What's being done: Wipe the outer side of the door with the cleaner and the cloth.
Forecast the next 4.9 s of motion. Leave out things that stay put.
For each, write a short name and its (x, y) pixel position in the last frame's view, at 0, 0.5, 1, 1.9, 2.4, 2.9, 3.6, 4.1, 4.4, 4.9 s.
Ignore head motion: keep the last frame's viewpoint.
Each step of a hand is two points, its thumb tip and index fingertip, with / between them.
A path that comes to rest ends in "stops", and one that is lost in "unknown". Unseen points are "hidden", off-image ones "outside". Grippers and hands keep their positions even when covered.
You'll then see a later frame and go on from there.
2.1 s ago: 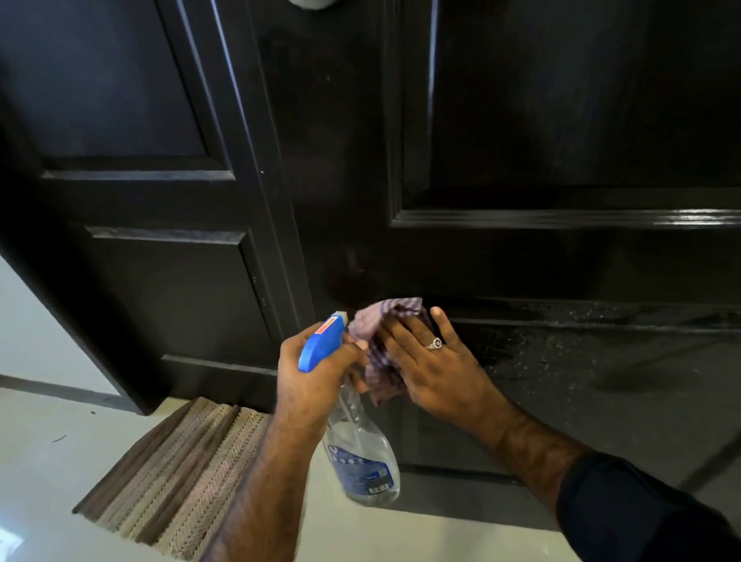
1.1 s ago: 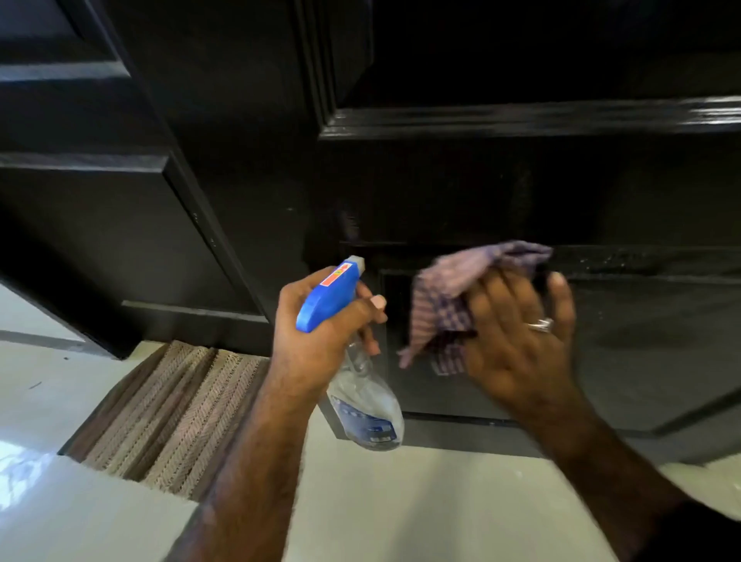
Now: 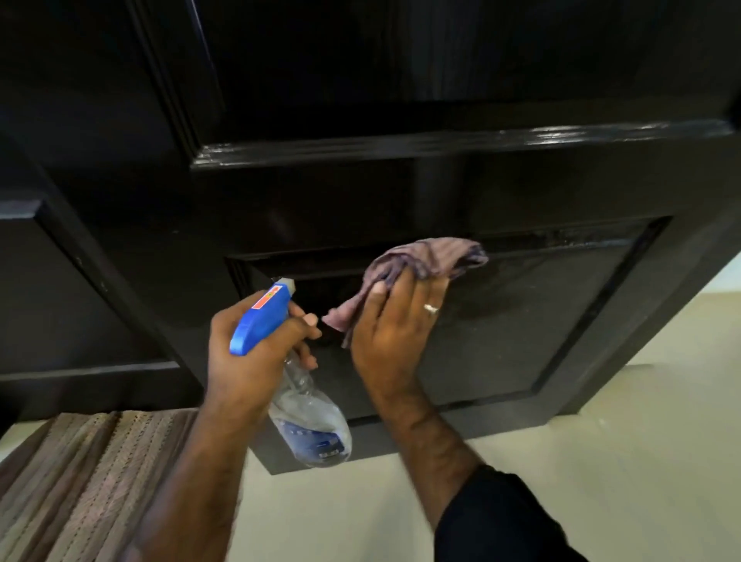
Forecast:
clear spray bottle with blue trigger head: (293, 379) (341, 367) (435, 334) (491, 328) (510, 334) (562, 333) (574, 344) (574, 334) (578, 337) (611, 314)
purple checked cloth: (405, 273) (558, 247) (606, 243) (540, 277) (571, 253) (619, 279) (590, 321) (583, 319) (626, 252) outside
left hand: (302, 318)/(297, 324) (364, 297)/(353, 304) (472, 272)/(458, 275) (519, 277)/(510, 284) (541, 280)/(534, 287) (600, 285)/(584, 290) (612, 298)/(599, 305) (606, 284)/(589, 295) (613, 285)/(597, 296) (646, 264)/(628, 275)
right hand: (384, 286)/(405, 265) (555, 240)/(570, 253) (607, 238)/(610, 247) (573, 272)/(570, 241) (554, 271)/(566, 249) (603, 288)/(617, 265) (583, 325)/(598, 298) (562, 324)/(595, 296) (586, 276)/(629, 244) (740, 173)/outside

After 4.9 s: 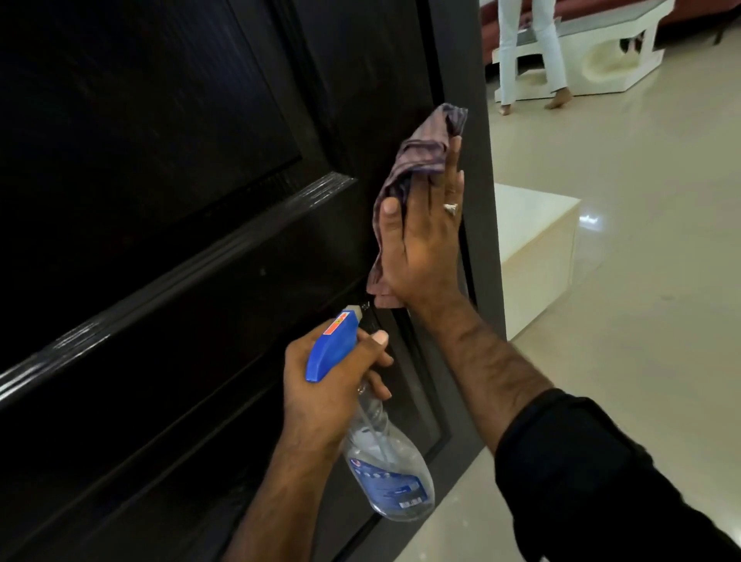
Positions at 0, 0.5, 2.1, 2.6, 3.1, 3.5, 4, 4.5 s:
clear spray bottle with blue trigger head: (369, 417) (421, 407) (415, 514) (412, 523) (409, 531) (403, 547) outside outside
purple checked cloth: (415, 191) (465, 346) (475, 417) (470, 444) (465, 470) (453, 477) (434, 502) (450, 489)
left hand: (375, 336)/(368, 355) (431, 349)/(422, 368) (418, 472)/(417, 477) unknown
right hand: (400, 196)/(427, 162) (444, 345)/(457, 331) (468, 387)/(471, 386) unknown

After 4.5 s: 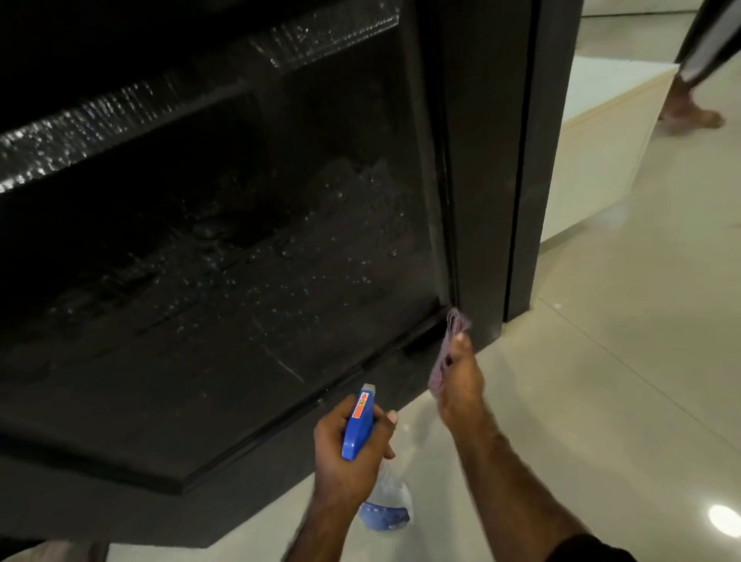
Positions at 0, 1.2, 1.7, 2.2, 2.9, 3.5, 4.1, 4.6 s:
clear spray bottle with blue trigger head: (372, 462) (324, 486) (293, 498) (252, 536) (220, 557) outside outside outside
purple checked cloth: (449, 350) (391, 382) (381, 420) (377, 405) (357, 429) (286, 433) (285, 476) (263, 491)
left hand: (390, 417)/(382, 426) (344, 447)/(335, 454) (316, 465)/(309, 461) (283, 490)/(274, 498) (250, 506)/(244, 512) (241, 517)/(226, 532) (178, 553)/(174, 558) outside
right hand: (453, 336)/(423, 344) (403, 380)/(412, 390) (345, 409)/(358, 404) (368, 395)/(363, 394) (353, 410)/(363, 412) (298, 442)/(309, 431) (275, 480)/(289, 460) (255, 499)/(272, 470)

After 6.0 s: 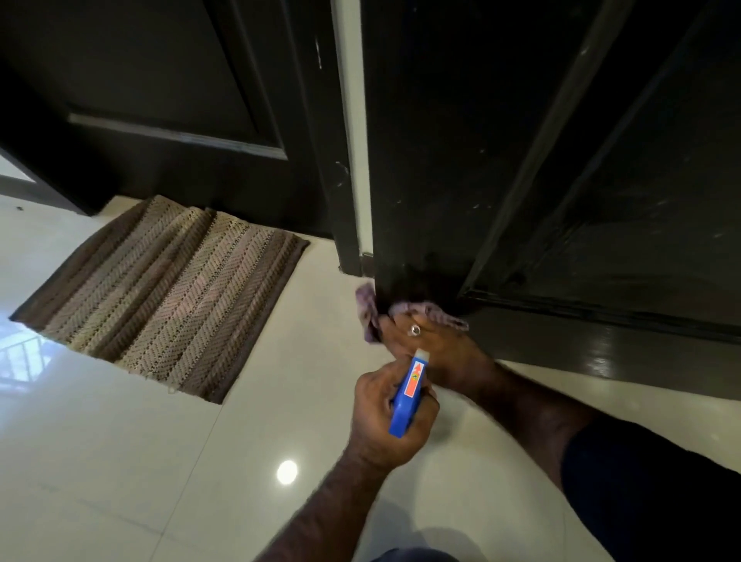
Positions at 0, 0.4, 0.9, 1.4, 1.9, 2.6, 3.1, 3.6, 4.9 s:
clear spray bottle with blue trigger head: (409, 397) (409, 397) (405, 404) (410, 400) (406, 398) (371, 372) (397, 322) (386, 367) (540, 420)
purple checked cloth: (401, 314) (371, 284) (370, 247) (419, 267) (420, 294) outside outside (585, 94) (575, 339)
left hand: (426, 390)/(421, 391) (423, 389)/(422, 391) (425, 377)/(415, 394) (426, 377)/(414, 392) (424, 379)/(412, 389) (401, 338)/(399, 334) (468, 237)/(436, 268) (475, 193)/(455, 239) (589, 363)/(579, 377)
right hand: (399, 340)/(396, 327) (386, 310)/(371, 292) (386, 279)/(364, 256) (426, 278)/(407, 255) (417, 310)/(404, 294) (442, 29)/outside outside (569, 65)/(561, 34) (614, 364)/(593, 336)

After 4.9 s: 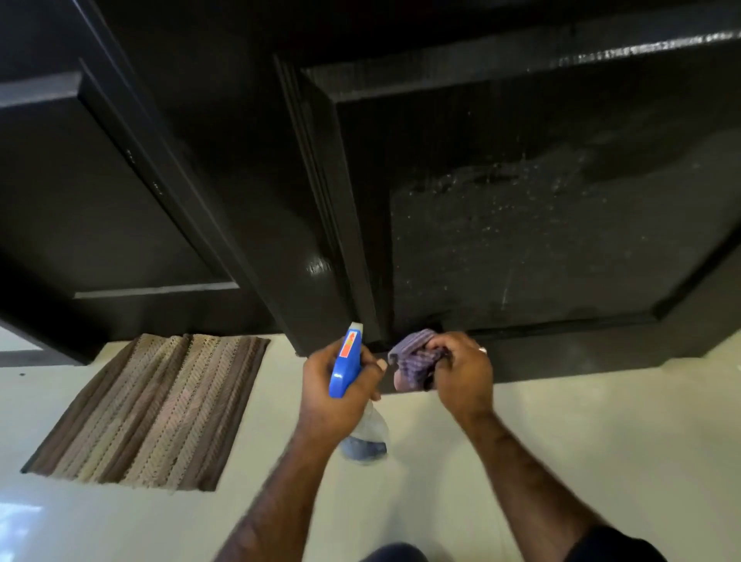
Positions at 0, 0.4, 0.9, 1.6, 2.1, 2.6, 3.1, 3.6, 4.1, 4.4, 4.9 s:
clear spray bottle with blue trigger head: (357, 397) (402, 500) (447, 533) (466, 535) (468, 513) (412, 376) (336, 347) (340, 367) (347, 390) (351, 381) (379, 365)
purple checked cloth: (419, 358) (494, 457) (517, 480) (534, 455) (537, 455) (560, 161) (518, 124) (501, 187) (495, 272) (410, 280) (479, 218)
left hand: (373, 365)/(370, 373) (439, 465)/(432, 462) (490, 507)/(477, 510) (532, 524)/(521, 502) (535, 485)/(504, 481) (452, 323)/(429, 338) (359, 293)/(346, 306) (364, 313)/(351, 323) (375, 343)/(360, 351) (372, 343)/(360, 348) (399, 328)/(387, 334)
right hand: (443, 367)/(427, 353) (523, 452)/(503, 432) (534, 470)/(513, 448) (550, 461)/(533, 435) (562, 448)/(528, 425) (500, 179)/(554, 138) (445, 170)/(463, 106) (462, 218)/(468, 161) (479, 279)/(460, 245) (387, 320)/(365, 295) (415, 256)/(437, 213)

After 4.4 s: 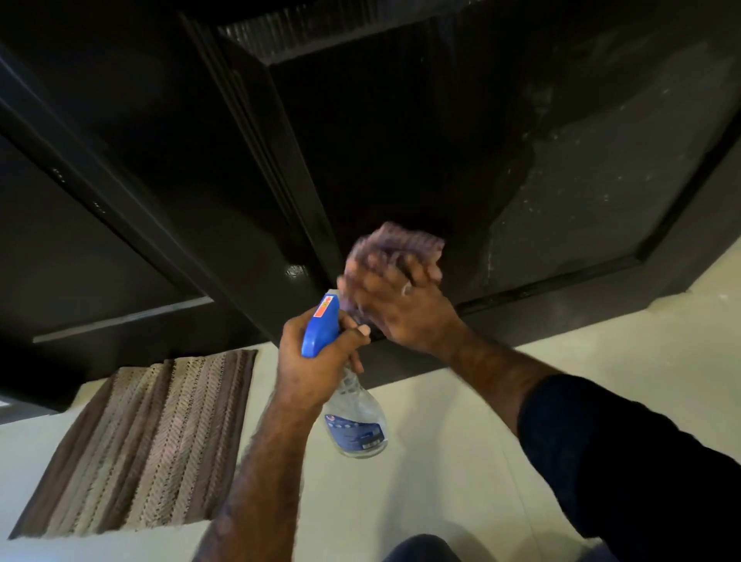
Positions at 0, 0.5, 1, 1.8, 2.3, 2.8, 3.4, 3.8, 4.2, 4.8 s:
clear spray bottle with blue trigger head: (344, 378) (370, 356) (440, 331) (501, 270) (547, 237) (578, 219) (554, 184) (572, 146) (548, 250) (521, 325)
purple checked cloth: (389, 262) (450, 182) (540, 133) (570, 209) (614, 164) (714, 106) outside outside (705, 130) (666, 188)
left hand: (360, 334)/(347, 342) (385, 313)/(373, 322) (468, 284)/(446, 300) (560, 206)/(519, 230) (612, 175)/(574, 191) (636, 152)/(608, 165) (597, 107)/(587, 115) (641, 58)/(618, 73) (596, 200)/(576, 209) (564, 292)/(542, 294)
right hand: (372, 308)/(344, 285) (390, 234)/(405, 184) (488, 145)/(545, 92) (523, 226)/(567, 165) (572, 177)/(650, 105) (669, 108)/outside (611, 12)/outside outside (669, 136)/outside (626, 192)/(703, 160)

